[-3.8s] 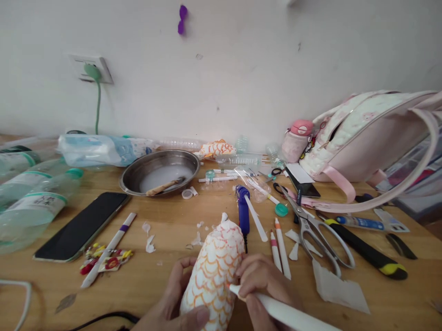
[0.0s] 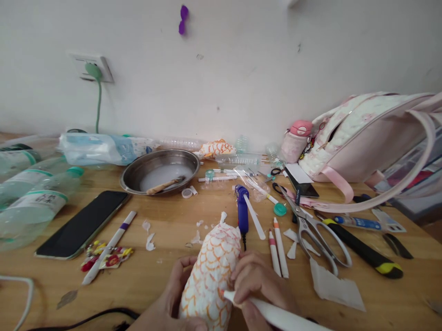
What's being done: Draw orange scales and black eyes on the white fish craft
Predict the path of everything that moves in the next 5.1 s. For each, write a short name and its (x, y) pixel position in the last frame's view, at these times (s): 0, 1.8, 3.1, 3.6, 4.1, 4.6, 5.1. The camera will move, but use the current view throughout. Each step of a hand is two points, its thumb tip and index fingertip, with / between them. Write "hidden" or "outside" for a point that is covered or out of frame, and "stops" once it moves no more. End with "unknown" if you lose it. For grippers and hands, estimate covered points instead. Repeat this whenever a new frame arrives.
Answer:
white fish craft with orange scales: (211, 279) (220, 279) (218, 287) stops
white marker with orange band: (278, 315) outside (298, 293) (300, 293) (301, 304) (301, 302) (300, 300)
left hand: (190, 319)/(201, 258) outside/(209, 256) (192, 325)/(210, 250) (190, 328)/(210, 250) (193, 327)/(211, 248) (192, 326)/(209, 251) outside/(209, 251)
right hand: (238, 302)/(236, 309) (227, 326)/outside (247, 284)/(255, 307) (251, 282)/(254, 306) (245, 283)/(246, 300) (246, 280)/(247, 297) (245, 284)/(248, 302)

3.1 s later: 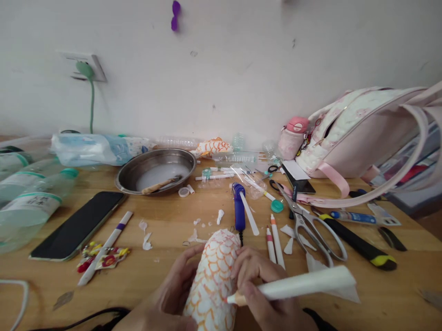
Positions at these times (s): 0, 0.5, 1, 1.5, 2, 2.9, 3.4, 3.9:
white marker with orange band: (291, 287) (293, 287) (295, 297) (295, 295) (294, 293) (289, 294) (288, 290) (286, 288)
left hand: (187, 322)/(206, 247) (185, 324)/(206, 247) (188, 323)/(207, 246) (187, 323)/(206, 249) (186, 329)/(206, 249) (190, 325)/(206, 252) (185, 330)/(205, 252) (186, 328)/(203, 250)
right hand: (242, 279)/(249, 302) (245, 277)/(248, 301) (240, 279)/(241, 295) (241, 276)/(242, 292) (240, 280)/(242, 298) (241, 289)/(247, 312) (245, 289)/(252, 308) (244, 292)/(255, 310)

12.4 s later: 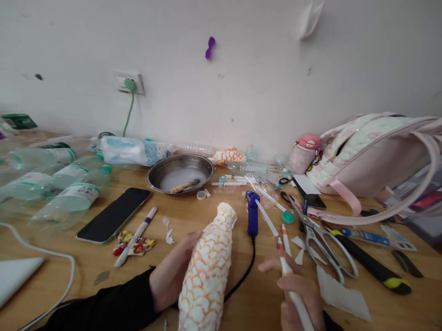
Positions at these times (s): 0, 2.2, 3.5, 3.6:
white fish craft with orange scales: (209, 269) (204, 250) (208, 246) (208, 246)
white marker with orange band: (296, 292) hidden (261, 303) (256, 307)
left hand: (208, 235)/(223, 246) (205, 229)/(207, 227) (205, 231)/(215, 234) (204, 230)/(214, 234)

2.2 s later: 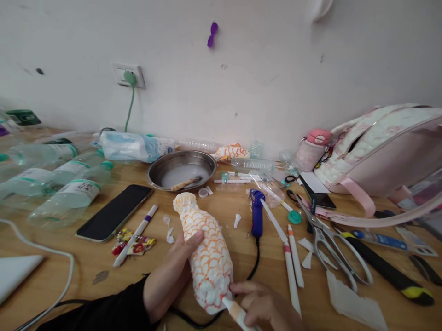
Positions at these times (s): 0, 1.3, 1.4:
left hand: (206, 230)/(209, 226) (206, 232)/(217, 235) (205, 231)/(216, 235)

